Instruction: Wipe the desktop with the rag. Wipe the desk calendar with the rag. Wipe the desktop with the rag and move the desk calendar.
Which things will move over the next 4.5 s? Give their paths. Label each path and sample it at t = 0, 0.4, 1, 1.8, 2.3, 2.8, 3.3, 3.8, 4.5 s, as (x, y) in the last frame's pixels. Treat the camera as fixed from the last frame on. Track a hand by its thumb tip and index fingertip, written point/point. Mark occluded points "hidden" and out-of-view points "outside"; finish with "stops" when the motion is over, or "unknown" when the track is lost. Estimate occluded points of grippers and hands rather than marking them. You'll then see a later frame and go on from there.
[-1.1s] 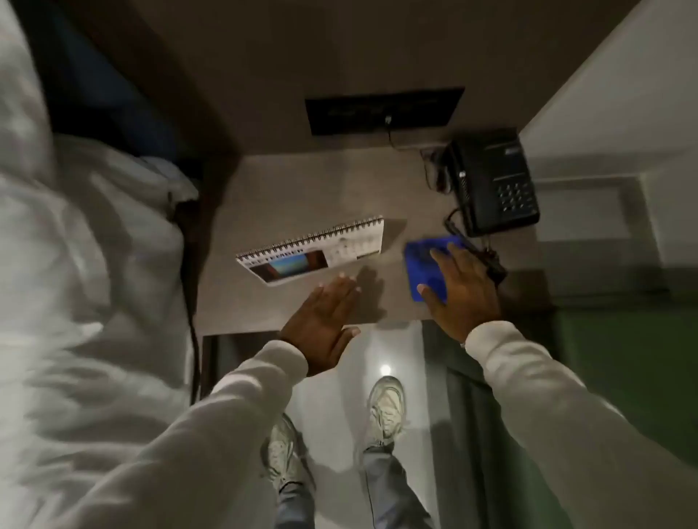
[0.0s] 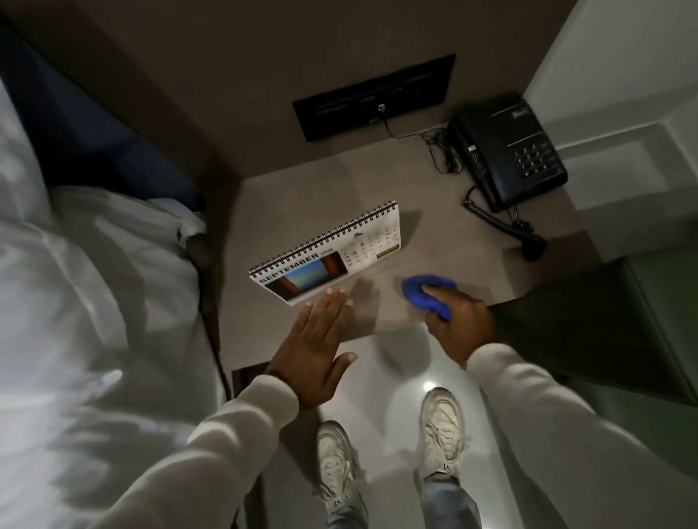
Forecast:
blue rag: (430, 294) (390, 292) (346, 255) (348, 211) (358, 201) (369, 195) (360, 187) (382, 208) (476, 223)
spiral-bound desk calendar: (330, 256) (340, 252) (325, 227) (323, 215) (322, 216) (321, 218) (328, 223) (342, 235) (362, 270)
left hand: (357, 352)/(349, 302) (326, 280)/(339, 221) (309, 249)/(328, 188) (305, 248)/(323, 180) (303, 246)/(322, 178) (302, 244)/(320, 175) (312, 246)/(326, 179) (325, 263)/(346, 197) (349, 285)/(368, 236)
right hand: (430, 313)/(427, 290) (384, 294)/(404, 272) (328, 271)/(347, 250) (333, 232)/(351, 213) (343, 220)/(361, 202) (354, 203)/(376, 191) (346, 204)/(362, 186) (367, 222)/(387, 208) (469, 254)/(471, 223)

